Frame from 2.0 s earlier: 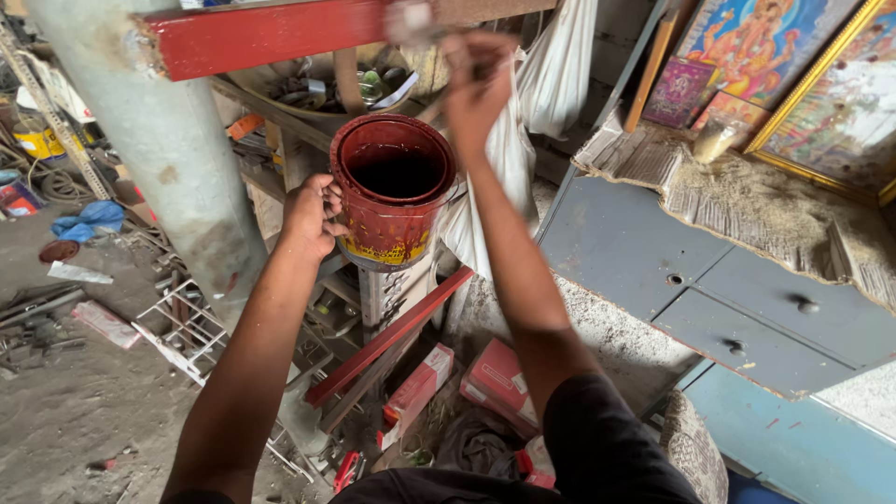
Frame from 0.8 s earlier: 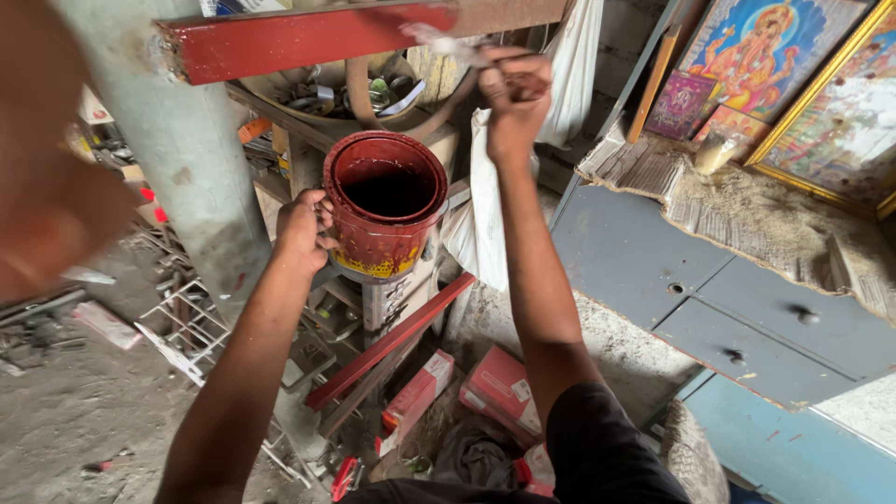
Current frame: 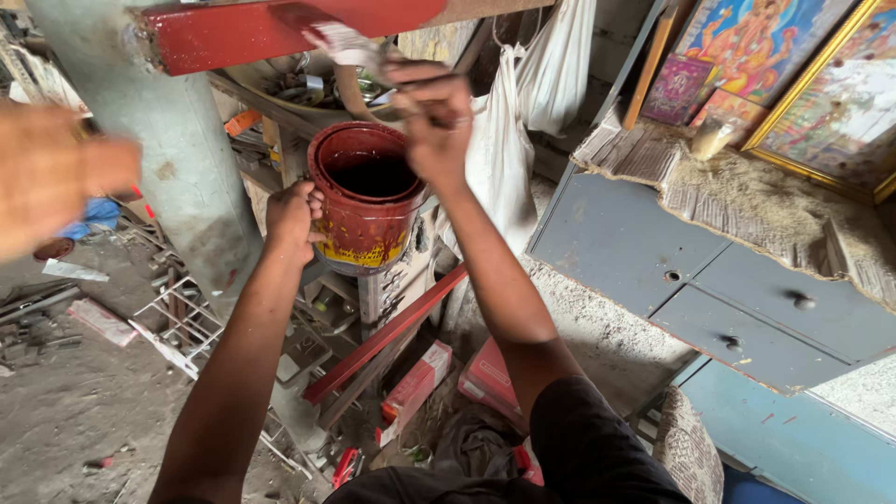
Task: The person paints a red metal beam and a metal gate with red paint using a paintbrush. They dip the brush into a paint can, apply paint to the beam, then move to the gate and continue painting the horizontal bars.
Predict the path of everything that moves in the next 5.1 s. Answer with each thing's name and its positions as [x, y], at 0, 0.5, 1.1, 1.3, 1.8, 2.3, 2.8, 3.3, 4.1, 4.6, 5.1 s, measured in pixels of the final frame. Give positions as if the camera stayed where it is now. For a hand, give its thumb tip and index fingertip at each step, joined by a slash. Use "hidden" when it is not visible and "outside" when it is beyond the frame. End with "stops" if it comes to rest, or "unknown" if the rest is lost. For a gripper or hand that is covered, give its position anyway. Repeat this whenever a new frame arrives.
paintbrush: [364, 56] [383, 166] [372, 160] [401, 143] [433, 125] [418, 140] [473, 121] [457, 26] [347, 66] [555, 17] [436, 53]
left hand: [309, 188]/[316, 201] [307, 188]/[318, 193] [303, 183]/[319, 185] [304, 181]/[322, 185] [314, 187]/[325, 192] [302, 188]/[314, 190] [291, 187]/[304, 194] [286, 190]/[298, 201] [276, 193]/[293, 204] [277, 195]/[293, 205] [273, 191]/[285, 204]
right hand: [399, 93]/[413, 96] [387, 164]/[382, 156] [372, 157]/[378, 149] [410, 114]/[416, 108] [440, 82]/[454, 85] [440, 129]/[440, 123] [505, 105]/[508, 99] [493, 33]/[499, 28] [362, 116]/[368, 105] [579, 29]/[589, 29] [451, 86]/[458, 83]

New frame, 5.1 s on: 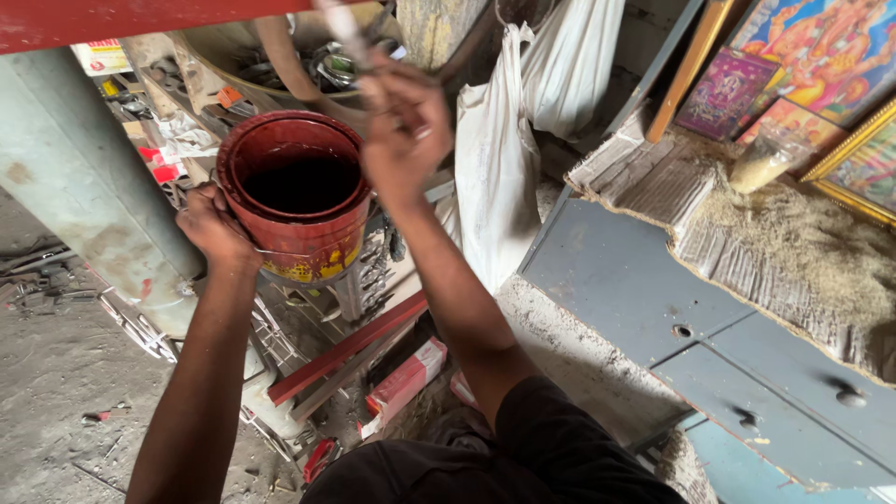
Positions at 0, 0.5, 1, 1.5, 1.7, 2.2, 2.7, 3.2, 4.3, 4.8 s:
paintbrush: [353, 39] [532, 12] [354, 71] [457, 60] [454, 38] [482, 33] [481, 16] [466, 8] [495, 46] [491, 40]
right hand: [377, 85]/[386, 81] [548, 44]/[565, 41] [368, 132]/[371, 138] [480, 94]/[494, 95] [470, 72]/[485, 72] [507, 55]/[521, 54] [514, 50]/[527, 52] [462, 48]/[470, 48] [506, 74]/[518, 72] [569, 30]/[581, 31]

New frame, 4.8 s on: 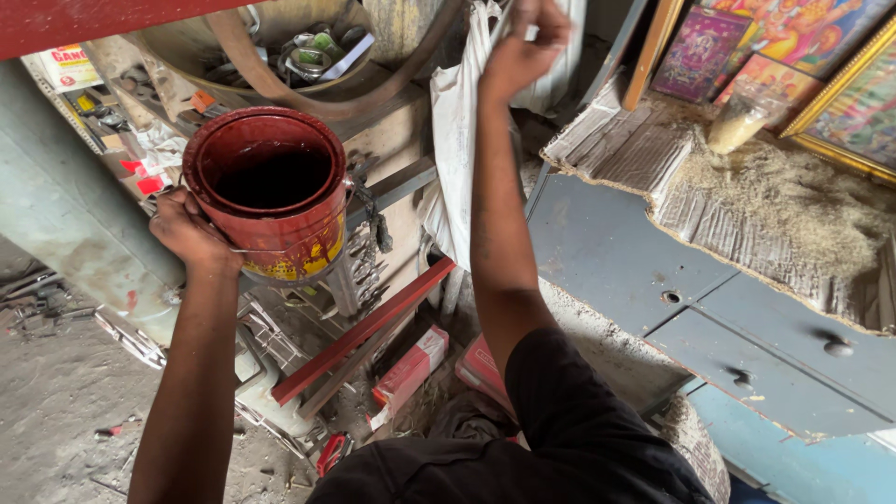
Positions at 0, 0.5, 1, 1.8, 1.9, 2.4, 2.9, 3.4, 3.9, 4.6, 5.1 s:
red paint can with yellow label: [269, 192] [265, 193] [265, 188] [272, 192] [281, 193] [296, 210] [299, 209] [299, 205] [299, 204] [291, 200] [290, 200]
paintbrush: [449, 17] [443, 11] [438, 5] [485, 28] [408, 82] [290, 209] [275, 211] [359, 159] [371, 131] [408, 177] [394, 180]
left hand: [170, 193]/[179, 212] [169, 195]/[179, 214] [165, 193]/[178, 214] [174, 201]/[193, 222] [179, 211]/[205, 228] [213, 233]/[224, 252] [212, 232]/[226, 247] [209, 232]/[221, 252] [208, 229]/[220, 249] [201, 220]/[209, 243] [197, 219]/[207, 238]
right hand: [530, 1]/[543, 1] outside [447, 40]/[459, 38] [503, 61]/[519, 62] [454, 112]/[475, 105] [302, 216]/[294, 216] [294, 240]/[285, 230] [360, 116]/[369, 114] [381, 96]/[404, 100] [465, 193]/[462, 193] [439, 190]/[439, 191]

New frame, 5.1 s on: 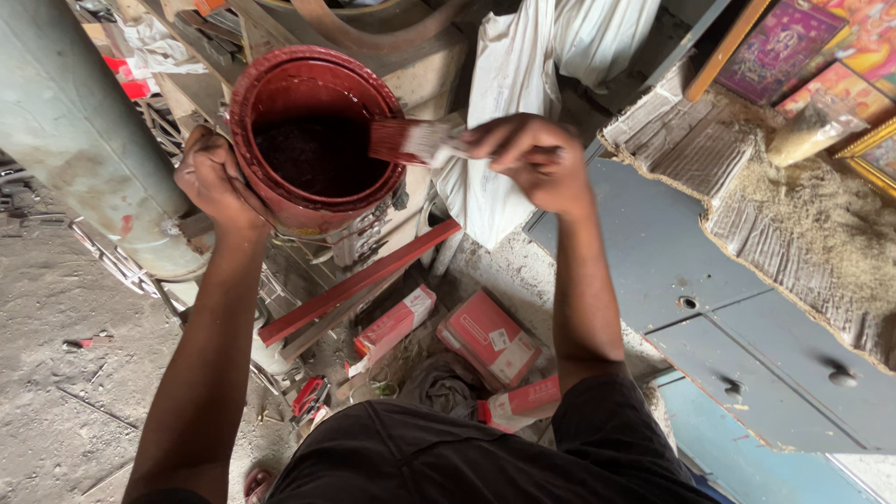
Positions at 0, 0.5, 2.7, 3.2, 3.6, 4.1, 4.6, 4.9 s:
paintbrush: [448, 143] [454, 147] hidden hidden hidden hidden hidden outside

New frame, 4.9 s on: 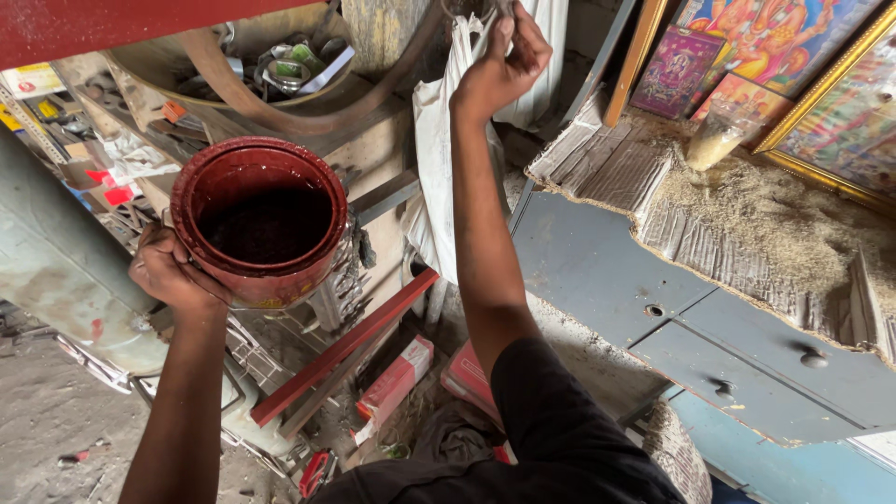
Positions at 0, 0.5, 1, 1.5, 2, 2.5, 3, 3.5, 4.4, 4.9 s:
paintbrush: [503, 8] hidden hidden hidden [534, 4] [537, 15] outside outside outside outside
left hand: [161, 240]/[179, 262] [162, 241]/[175, 263] [163, 242]/[176, 264] [162, 242]/[177, 263] [160, 246]/[176, 264] [164, 244]/[175, 264] [165, 245]/[175, 261] [185, 251]/[198, 258] [179, 234]/[188, 253] [186, 242]/[186, 255]
right hand: [512, 24]/[521, 26] [519, 25]/[527, 31] [537, 25]/[547, 29] [531, 19]/[540, 25] [531, 26]/[540, 30] [532, 34]/[539, 39] [549, 9]/[559, 13] outside outside outside

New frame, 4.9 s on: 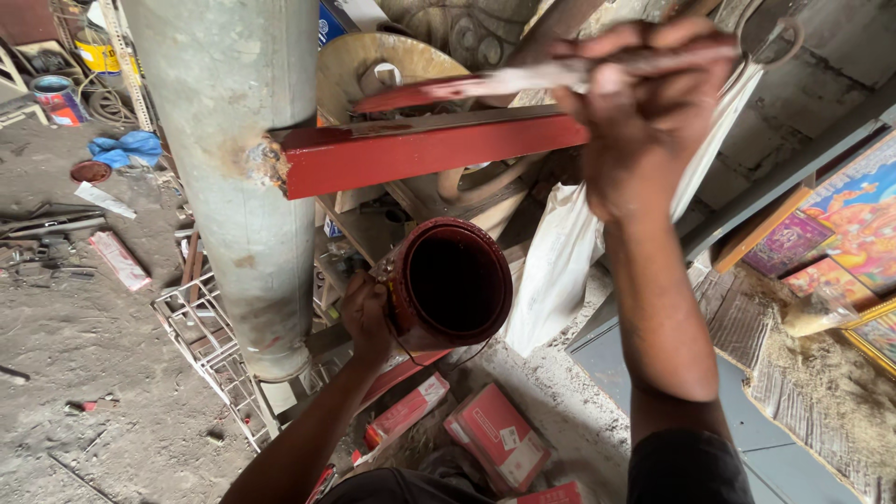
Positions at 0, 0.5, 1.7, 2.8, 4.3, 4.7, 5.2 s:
red paint can with yellow label: [445, 284] [442, 286] [445, 284] [453, 303] [445, 288] stops
paintbrush: [546, 76] [502, 85] [558, 149] [496, 298] [562, 313] [550, 317] [690, 159]
left hand: [376, 294]/[372, 304] [377, 292]/[372, 303] [374, 289]/[374, 306] [394, 311]/[390, 326] [382, 295]/[386, 307] [383, 295]/[388, 304] [378, 296]/[377, 305]
right hand: [581, 74]/[638, 52] [571, 67]/[626, 36] [624, 151]/[678, 149] [504, 293]/[513, 281] [608, 338]/[628, 343] [590, 330]/[611, 333] [731, 165]/[786, 158]

